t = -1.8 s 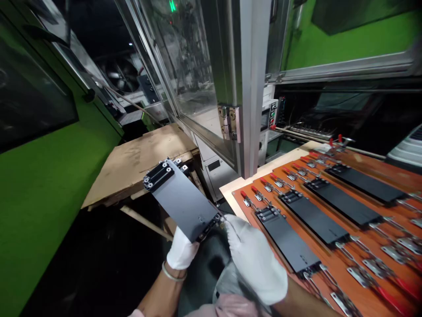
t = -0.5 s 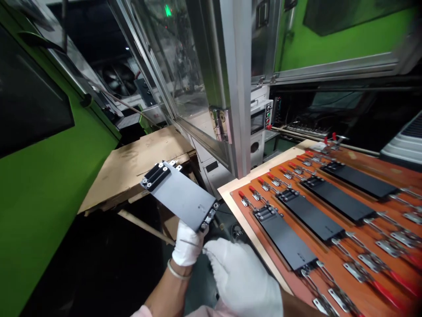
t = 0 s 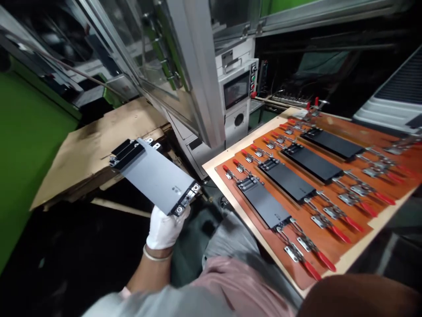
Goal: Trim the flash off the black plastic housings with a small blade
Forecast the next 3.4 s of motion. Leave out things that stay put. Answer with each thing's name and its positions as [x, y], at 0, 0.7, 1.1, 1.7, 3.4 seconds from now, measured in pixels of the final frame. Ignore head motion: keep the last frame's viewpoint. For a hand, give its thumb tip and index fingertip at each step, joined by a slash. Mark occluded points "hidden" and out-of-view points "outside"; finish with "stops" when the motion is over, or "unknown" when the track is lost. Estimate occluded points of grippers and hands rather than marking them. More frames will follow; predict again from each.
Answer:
black plastic housing: hidden [169, 184] [176, 186] [181, 191] [160, 184]
small metal trimming blade: [185, 216] [191, 202] [198, 212] [191, 217] [211, 202]

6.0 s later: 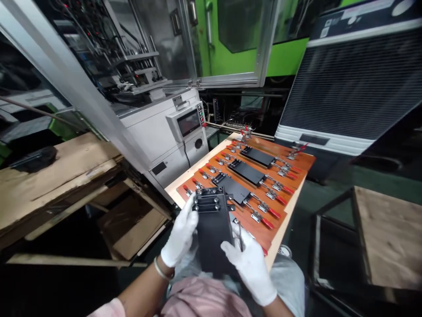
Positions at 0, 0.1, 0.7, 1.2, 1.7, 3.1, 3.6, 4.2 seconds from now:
black plastic housing: [214, 232] [221, 233] [230, 230] [218, 233] [196, 226] [194, 220] [196, 216] [197, 216]
small metal trimming blade: [240, 236] [242, 238] [250, 247] [241, 219] [214, 207] [203, 202] [212, 196] [215, 190]
right hand: [224, 242]/[222, 225] [229, 242]/[230, 226] [236, 246]/[240, 232] [239, 229]/[235, 226] [216, 215]/[213, 223] [208, 207]/[206, 215] [212, 206]/[210, 213] [215, 197]/[210, 205]

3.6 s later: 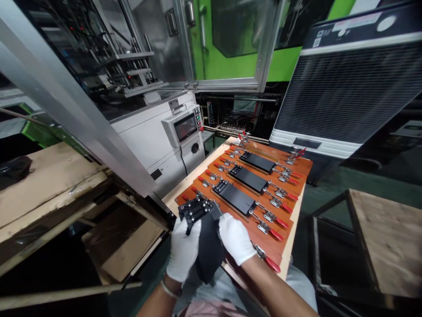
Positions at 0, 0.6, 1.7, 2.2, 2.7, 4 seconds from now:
black plastic housing: [204, 236] [205, 235] [219, 258] [230, 265] [223, 282] [219, 289]
small metal trimming blade: [218, 210] [221, 202] [243, 220] [251, 244] [234, 240] [232, 242]
left hand: [199, 220]/[201, 213] [200, 219]/[202, 210] [209, 227]/[211, 219] unknown
right hand: [220, 221]/[217, 229] [222, 211]/[218, 220] [227, 233]/[231, 225] [235, 250]/[229, 237] [251, 245]/[241, 248] [249, 252]/[239, 251]

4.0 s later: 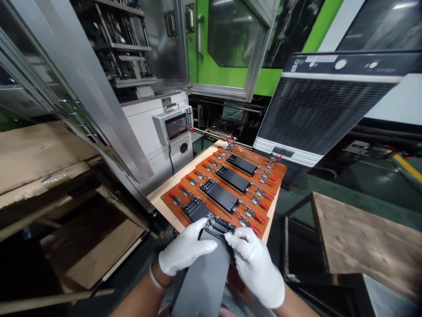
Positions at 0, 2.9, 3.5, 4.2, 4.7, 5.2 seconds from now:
black plastic housing: hidden outside [32, 203] outside hidden hidden
left hand: [217, 245]/[223, 229] outside unknown

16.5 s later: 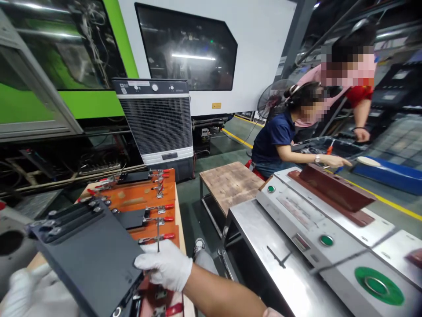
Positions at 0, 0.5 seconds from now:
black plastic housing: [89, 257] outside
small metal trimming blade: [158, 238] outside
right hand: [130, 272]/[136, 265] outside

